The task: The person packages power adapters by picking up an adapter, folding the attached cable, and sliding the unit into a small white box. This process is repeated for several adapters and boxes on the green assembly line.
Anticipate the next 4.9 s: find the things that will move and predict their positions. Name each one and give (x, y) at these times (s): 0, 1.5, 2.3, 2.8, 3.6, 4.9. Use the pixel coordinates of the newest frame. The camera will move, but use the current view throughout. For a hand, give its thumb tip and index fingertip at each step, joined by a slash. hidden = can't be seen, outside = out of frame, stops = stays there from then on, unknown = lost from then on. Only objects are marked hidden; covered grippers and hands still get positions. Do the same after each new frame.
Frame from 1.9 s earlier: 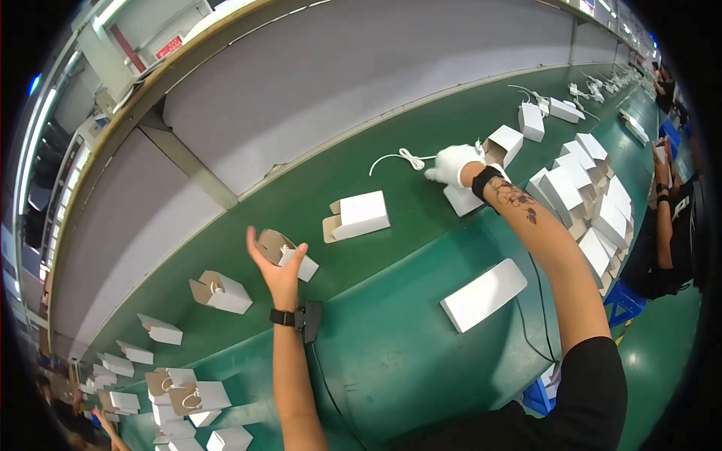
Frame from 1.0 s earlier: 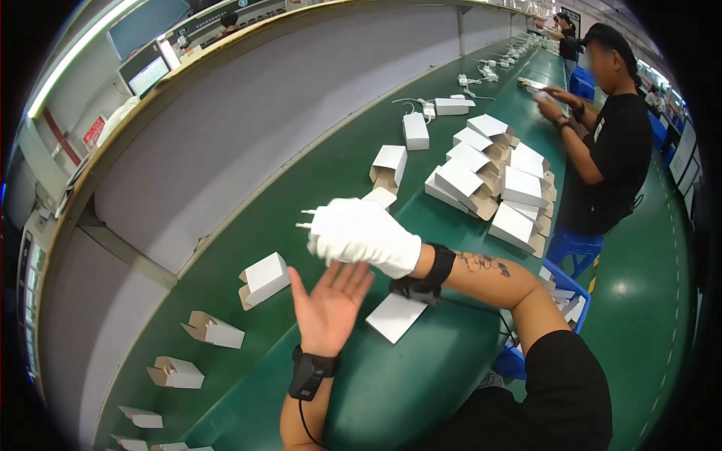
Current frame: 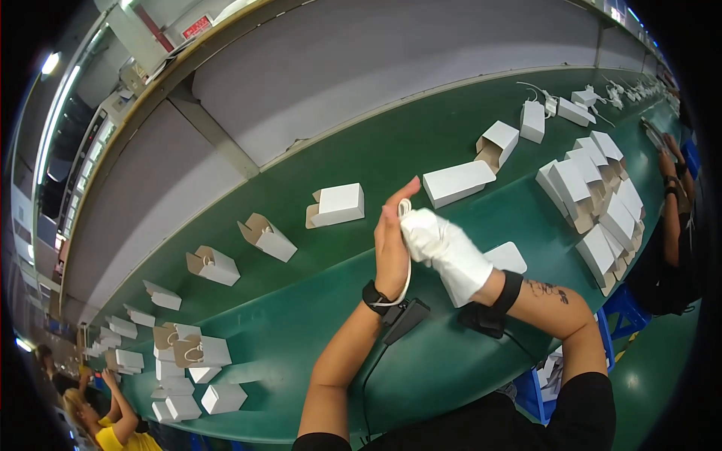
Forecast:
small white box: (336, 205) (383, 254) (418, 279) (440, 270) stops
white power adapter with cable: (415, 229) (427, 234) (449, 265) (487, 193) (508, 200) (530, 203)
left hand: (384, 198)/(411, 194) (404, 276)/(384, 214) (424, 300)/(424, 246) (459, 264)/(445, 230) (433, 197)/(443, 203) (467, 229)/(453, 208)
right hand: (415, 241)/(404, 229) (426, 256)/(419, 222) (468, 275)/(445, 260) (491, 210)/(471, 196) (521, 208)/(487, 194) (534, 214)/(510, 197)

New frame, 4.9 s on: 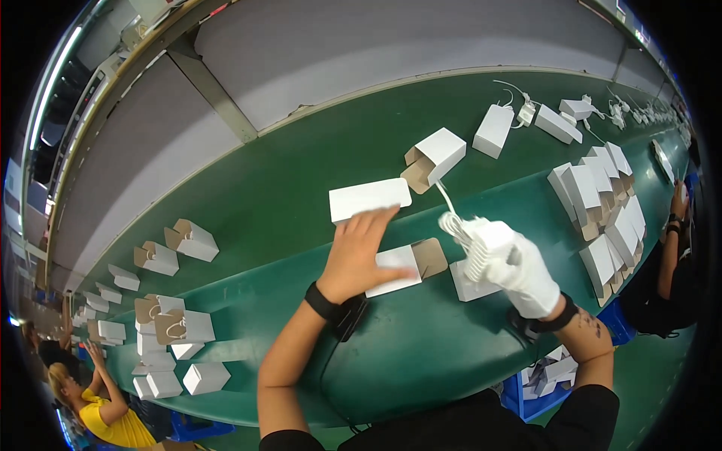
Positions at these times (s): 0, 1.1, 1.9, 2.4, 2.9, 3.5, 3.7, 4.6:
small white box: (402, 268) (431, 279) (404, 237) (291, 175) (283, 192) stops
small white box: (369, 200) (369, 200) (369, 200) (369, 200) (379, 187) (551, 196) (580, 185) (580, 185)
small white box: (434, 158) (434, 158) (434, 158) (434, 158) (424, 166) (605, 187) stops
white power adapter with cable: (485, 244) (468, 273) (422, 226) (287, 170) hidden hidden hidden hidden
white power adapter with cable: (526, 113) (526, 113) (526, 113) (526, 113) (526, 113) (526, 113) (514, 106) (545, 86)
left hand: (408, 250)/(399, 220) (429, 284)/(445, 249) (433, 248)/(414, 205) (319, 181)/(275, 164) (382, 216)/(370, 164) (548, 192)/(537, 161) (526, 185)/(520, 174) (510, 103)/(530, 116)
right hand: (484, 264)/(464, 227) (481, 290)/(473, 269) (442, 231)/(439, 229) (446, 147)/(434, 122) (447, 161)/(431, 141) (554, 142)/(560, 135) (495, 103)/(505, 107) (567, 79)/(543, 62)

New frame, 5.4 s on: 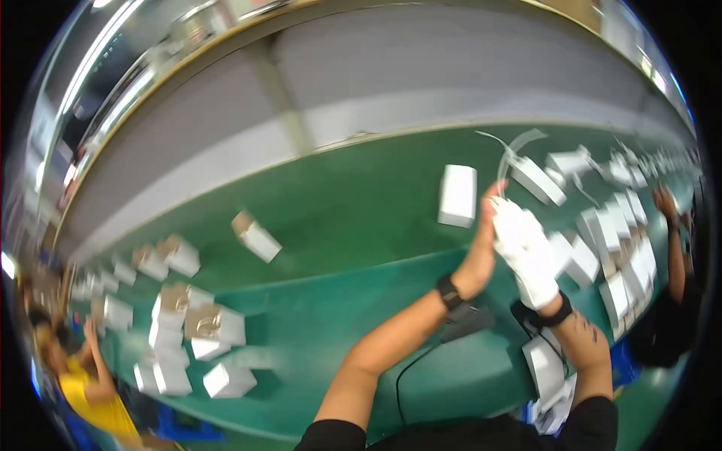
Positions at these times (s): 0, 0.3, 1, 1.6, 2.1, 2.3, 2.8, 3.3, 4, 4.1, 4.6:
small white box: (458, 195) (458, 195) (469, 275) (493, 287) (396, 203) (359, 214) stops
small white box: (538, 180) (538, 180) (538, 180) (538, 180) (538, 180) (538, 180) (538, 180) (538, 180) (538, 180) (507, 203) (526, 248)
white power adapter with cable: (508, 220) (570, 241) (547, 282) (512, 289) (398, 196) hidden hidden hidden hidden hidden hidden
white power adapter with cable: (580, 195) (580, 195) (580, 195) (580, 195) (547, 185) (548, 201) (581, 147) (581, 272) (604, 250) (610, 252) (586, 279)
left hand: (486, 201)/(507, 189) (519, 222)/(496, 197) (484, 309)/(501, 255) (502, 315)/(507, 269) (408, 219)/(388, 185) (391, 227)/(363, 193) (496, 253)/(510, 259) (512, 201)/(523, 201) (499, 203)/(510, 174) (479, 207)/(498, 179) (500, 280)/(511, 231)
right hand: (501, 242)/(501, 217) (559, 248)/(550, 228) (559, 278)/(525, 282) (501, 299)/(498, 294) (541, 195)/(538, 191) (542, 205)/(539, 203) (565, 159)/(562, 141) (564, 280)/(557, 258) (590, 255)/(578, 245) (602, 260)/(581, 248) (574, 279)/(542, 276)

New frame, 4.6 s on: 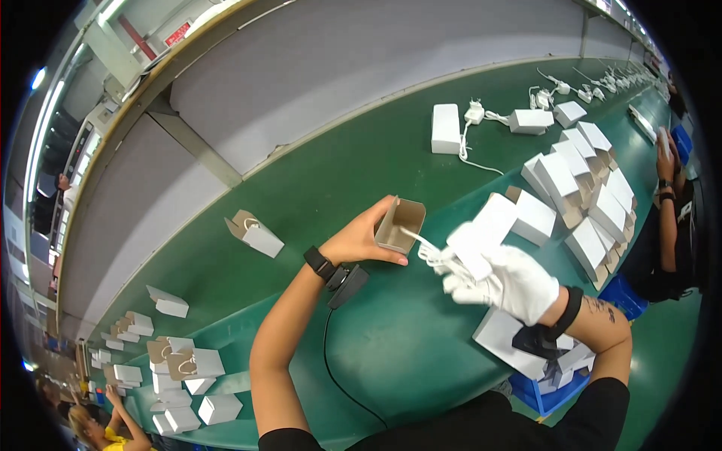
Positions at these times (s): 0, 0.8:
small white box: (400, 225) (370, 240)
white power adapter with cable: (469, 250) (386, 236)
left hand: (406, 264)/(408, 205) (411, 257)/(391, 213)
right hand: (485, 243)/(446, 249) (423, 181)/(418, 183)

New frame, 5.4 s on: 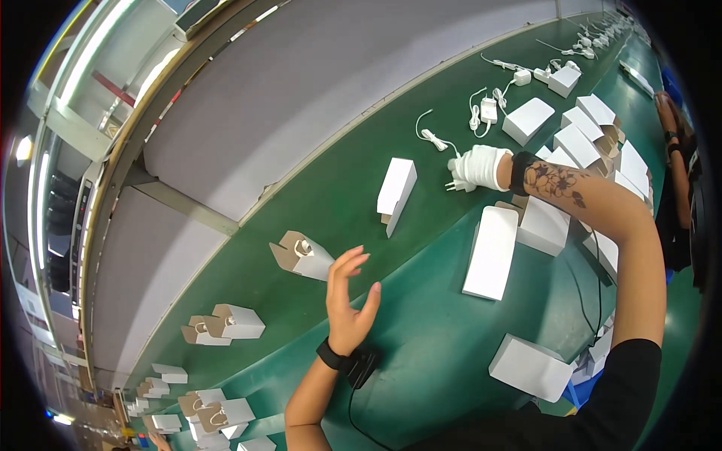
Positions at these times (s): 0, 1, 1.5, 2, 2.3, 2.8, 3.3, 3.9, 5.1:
small white box: (396, 194) (396, 194) (381, 212) (408, 275) (439, 303) (423, 304) (311, 289) stops
white power adapter with cable: (463, 175) (449, 233) (531, 230) (479, 277) (456, 298) (432, 298) (319, 264) hidden hidden
white power adapter with cable: (489, 110) (489, 110) (489, 110) (489, 110) (489, 110) (489, 110) (449, 143) (387, 186) (538, 293)
left hand: (375, 285)/(365, 257) (426, 193)/(447, 167) (371, 210)/(374, 178) (427, 313)/(414, 260) (453, 331)/(438, 273) (444, 316)/(420, 267) (323, 261)/(268, 246) (410, 303)/(415, 278) (498, 211)/(510, 187)
right hand: (468, 180)/(460, 172) (451, 250)/(440, 219) (545, 240)/(511, 216) (496, 287)/(464, 270) (463, 316)/(456, 301) (441, 302)/(432, 297) (447, 135)/(456, 127) (378, 169)/(375, 168) (494, 283)/(515, 226)

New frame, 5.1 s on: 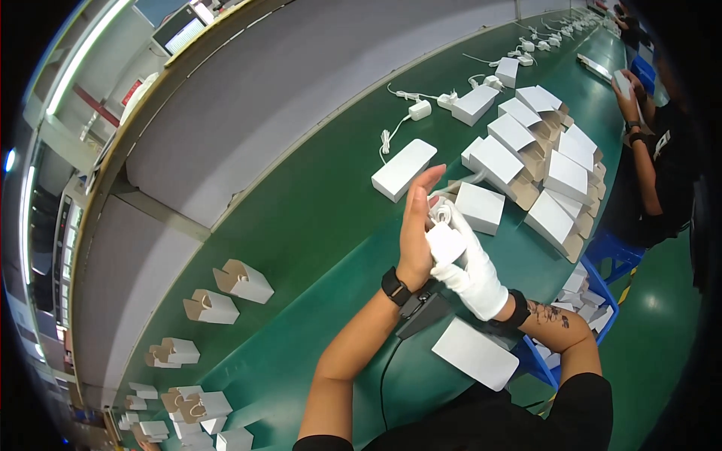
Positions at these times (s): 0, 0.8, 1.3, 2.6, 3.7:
small white box: (404, 169) (360, 223) (336, 286) (336, 289) (327, 265)
white power adapter with cable: (444, 241) (470, 222) (431, 256) (430, 279) (435, 314)
left hand: (418, 185)/(435, 165) (369, 252)/(357, 211) (341, 298)/(296, 251) (334, 344)/(285, 294) (324, 277)/(305, 256)
right hand: (429, 262)/(447, 203) (505, 203)/(449, 213) (456, 240)/(410, 243) (441, 280)/(407, 258) (436, 326)/(412, 312)

